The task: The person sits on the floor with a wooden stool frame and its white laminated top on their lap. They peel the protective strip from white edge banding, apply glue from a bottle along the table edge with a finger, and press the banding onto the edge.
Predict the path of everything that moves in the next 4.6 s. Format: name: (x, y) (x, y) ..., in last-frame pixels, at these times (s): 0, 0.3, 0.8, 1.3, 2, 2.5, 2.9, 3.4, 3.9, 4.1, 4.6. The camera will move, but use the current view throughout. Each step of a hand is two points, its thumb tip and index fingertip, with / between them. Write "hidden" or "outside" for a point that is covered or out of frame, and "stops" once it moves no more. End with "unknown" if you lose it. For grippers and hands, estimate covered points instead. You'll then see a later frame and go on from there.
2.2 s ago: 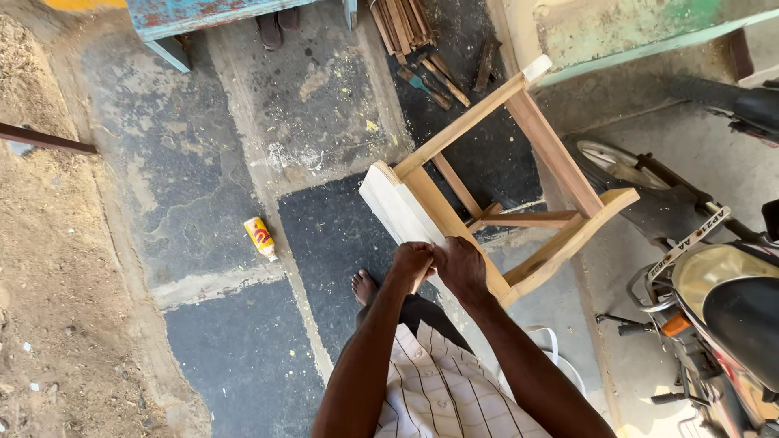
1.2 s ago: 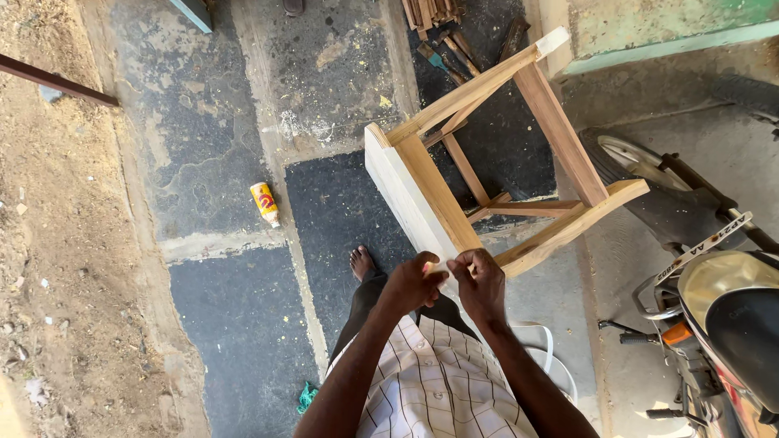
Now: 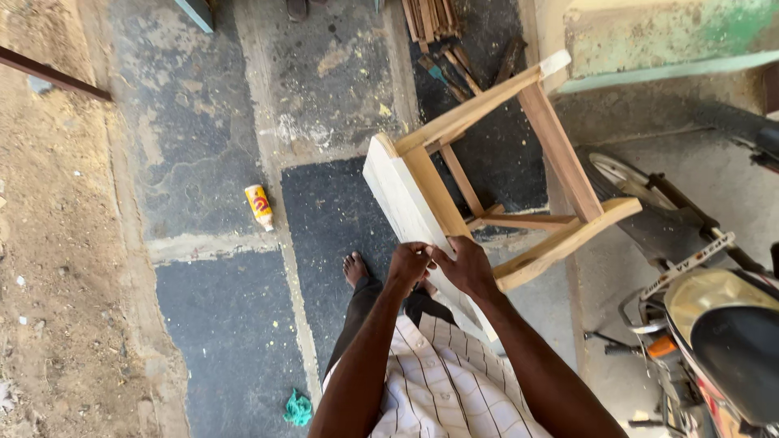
roll of masking tape: (420, 280) (401, 297) (427, 299) (439, 306) (429, 287) (423, 296) (398, 310) (434, 286) (437, 289) (439, 288) (439, 299)
white edge banding strip: (447, 249) (435, 243) (464, 287) (463, 294) (461, 288) (445, 260) (448, 264) (465, 302) (467, 306) (469, 312) (477, 325)
left hand: (435, 243)/(441, 249) (419, 259)/(421, 268) (433, 307)/(422, 263) (450, 286)/(442, 285) (444, 264)/(440, 271) (444, 260)/(447, 273) (409, 272)/(413, 283) (453, 285)/(443, 281) (452, 286)/(445, 283) (453, 287)/(445, 286) (447, 305)/(443, 286)
right hand: (435, 244)/(448, 252) (432, 246)/(447, 240) (459, 292)/(466, 271) (465, 270)/(469, 275) (451, 259)/(449, 257) (440, 266)/(456, 265) (436, 266)/(453, 257) (465, 311)/(474, 303) (462, 314)/(474, 306) (466, 321)/(477, 313) (469, 327)/(486, 308)

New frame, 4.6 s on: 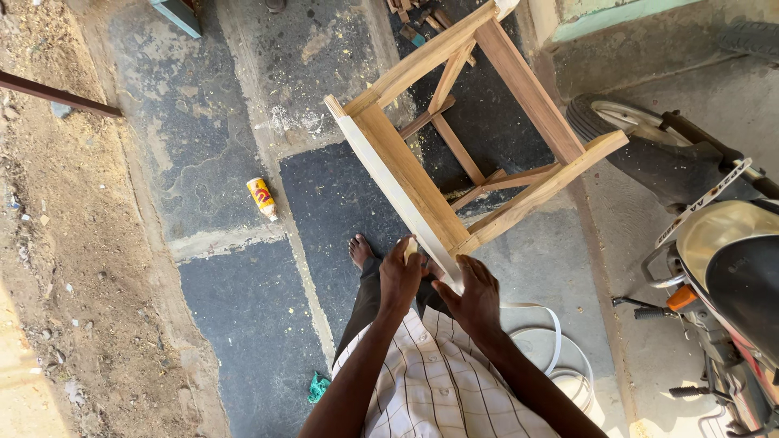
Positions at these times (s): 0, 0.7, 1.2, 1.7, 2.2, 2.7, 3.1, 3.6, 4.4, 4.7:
roll of masking tape: (410, 249) hidden hidden (407, 265) (407, 274) (429, 274) (433, 269) (421, 278) (394, 311) (441, 306)
white edge banding strip: (452, 273) (443, 259) (448, 261) (427, 232) (444, 257) (448, 264) (445, 259) (450, 264) (438, 248) (461, 284)
left hand: (417, 254)/(415, 237) (427, 243)/(426, 245) (426, 238)/(427, 245) (426, 242)/(428, 252) (413, 283)/(401, 242) (441, 273)/(436, 271) (436, 258)/(436, 262) (437, 252)/(440, 261) (402, 291)/(405, 285) (445, 323)/(427, 271)
right hand: (443, 275)/(461, 254) (440, 222)/(443, 225) (431, 225)/(430, 232) (422, 240)/(438, 234) (436, 270)/(446, 248) (452, 257)/(460, 260) (447, 238)/(453, 243) (445, 242)/(445, 250) (433, 250)/(455, 232) (458, 309)/(456, 292)

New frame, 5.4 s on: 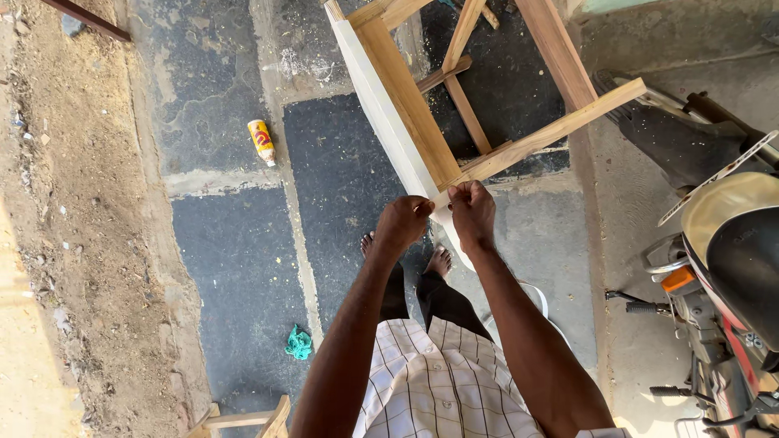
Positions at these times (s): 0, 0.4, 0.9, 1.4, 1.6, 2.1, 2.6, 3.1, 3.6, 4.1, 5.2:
roll of masking tape: hidden hidden (428, 218) (402, 255) (405, 247) (431, 255) (404, 245) (400, 272) (390, 288) (392, 286) (375, 339)
white edge banding strip: (446, 221) (443, 217) (445, 217) (436, 201) (439, 206) (454, 240) (449, 235) (465, 298) (447, 312) (497, 261) (448, 272)
left hand: (430, 206)/(429, 207) (431, 202)/(429, 208) (433, 197)/(433, 208) (415, 219)/(419, 218) (413, 241)/(401, 207) (441, 267)/(436, 236) (417, 236)/(418, 239) (400, 263)/(404, 269) (392, 285)/(393, 289) (398, 284)/(397, 289) (388, 329)/(390, 332)
right hand: (450, 185)/(454, 194) (443, 187)/(444, 194) (443, 191)/(451, 190) (425, 201)/(442, 192) (433, 214)/(452, 199) (452, 256)/(458, 256) (453, 245)/(470, 226) (493, 375)/(502, 363) outside (514, 367)/(519, 359) (437, 274)/(449, 278)

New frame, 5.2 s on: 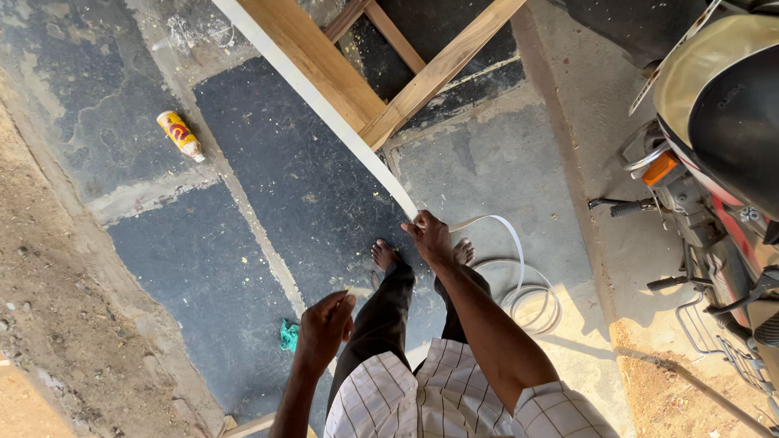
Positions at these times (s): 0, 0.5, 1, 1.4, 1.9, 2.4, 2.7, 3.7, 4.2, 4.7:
roll of masking tape: (341, 310) (360, 330) (348, 321) (347, 298) (346, 209) (345, 166) (371, 178) (363, 167) (360, 162) (364, 184)
white edge banding strip: (411, 214) (411, 211) (431, 207) (416, 182) (400, 178) (381, 152) (404, 181) (397, 165) (397, 164) (370, 129)
left hand: (352, 297)/(358, 298) (365, 325)/(369, 325) (355, 317)/(358, 315) (354, 294)/(359, 289) (361, 204)/(357, 197) (368, 156)/(357, 148) (387, 172)/(381, 173) (371, 144)/(369, 148) (367, 142)/(368, 143) (361, 144)/(370, 158)
right hand: (399, 220)/(414, 221) (407, 225)/(415, 218) (416, 242)/(427, 233) (411, 216)/(415, 182) (390, 167)/(392, 153) (385, 155)/(386, 138) (400, 171)/(402, 140) (381, 127)/(380, 126) (378, 132)/(385, 133) (358, 132)/(377, 124)

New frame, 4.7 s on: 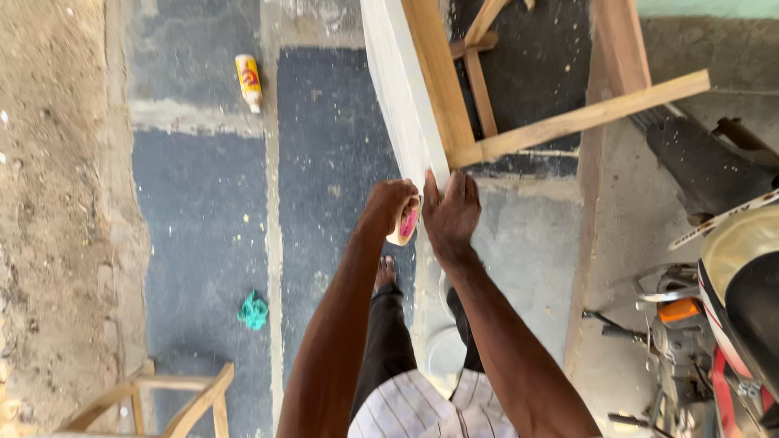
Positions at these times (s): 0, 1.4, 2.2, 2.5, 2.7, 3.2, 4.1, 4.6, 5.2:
roll of masking tape: (404, 220) (394, 211) (401, 171) (403, 172) (400, 170) (381, 220) (398, 329) (362, 244) (367, 205)
white edge banding strip: (441, 176) (448, 225) (445, 207) (443, 211) (445, 196) (442, 187) (417, 218) (422, 218) (416, 225)
left hand: (419, 184)/(420, 200) (439, 210)/(435, 202) (431, 189)/(431, 189) (429, 191)/(428, 188) (422, 188)/(427, 184) (387, 196)/(395, 206) (402, 324)/(408, 320) (369, 251)/(378, 242) (382, 222)/(386, 192)
right hand: (429, 173)/(448, 175) (462, 196)/(460, 198) (445, 188)/(449, 182) (444, 174)/(440, 172) (433, 196)/(442, 181) (425, 182)/(441, 181) (473, 164)/(477, 156) (480, 200)/(479, 180) (437, 235)/(449, 213)

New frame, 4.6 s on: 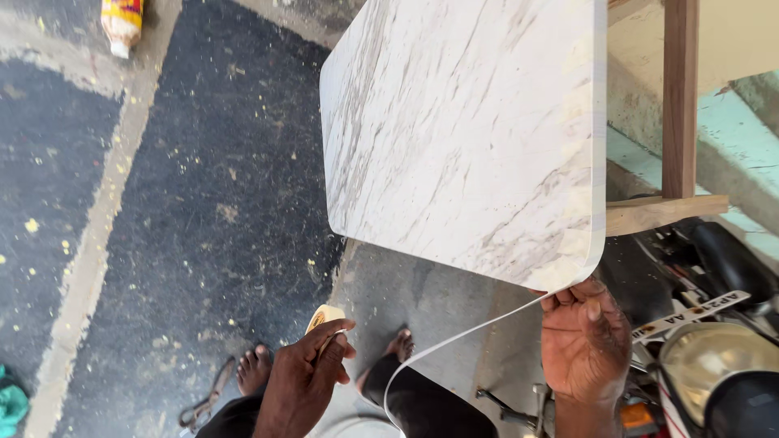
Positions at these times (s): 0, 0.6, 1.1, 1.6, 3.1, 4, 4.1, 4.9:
roll of masking tape: (325, 328) (404, 272) (435, 267) hidden hidden hidden hidden (200, 332)
white edge banding strip: (499, 319) (477, 326) (477, 326) (477, 278) (459, 259) (430, 287) (435, 284) (440, 303)
left hand: (341, 344)/(350, 327) (418, 313)/(453, 268) (469, 319)/(467, 282) (502, 262)/(483, 239) (495, 226)/(484, 213) (241, 200)/(237, 187) (244, 204)/(239, 192) (162, 345)/(155, 329)
right hand: (595, 307)/(577, 275) (496, 343)/(508, 310) (484, 309)/(490, 308) (526, 232)/(519, 234) (506, 229)/(496, 217) (494, 213)/(509, 223) (501, 216)/(513, 225) (550, 315)/(550, 303)

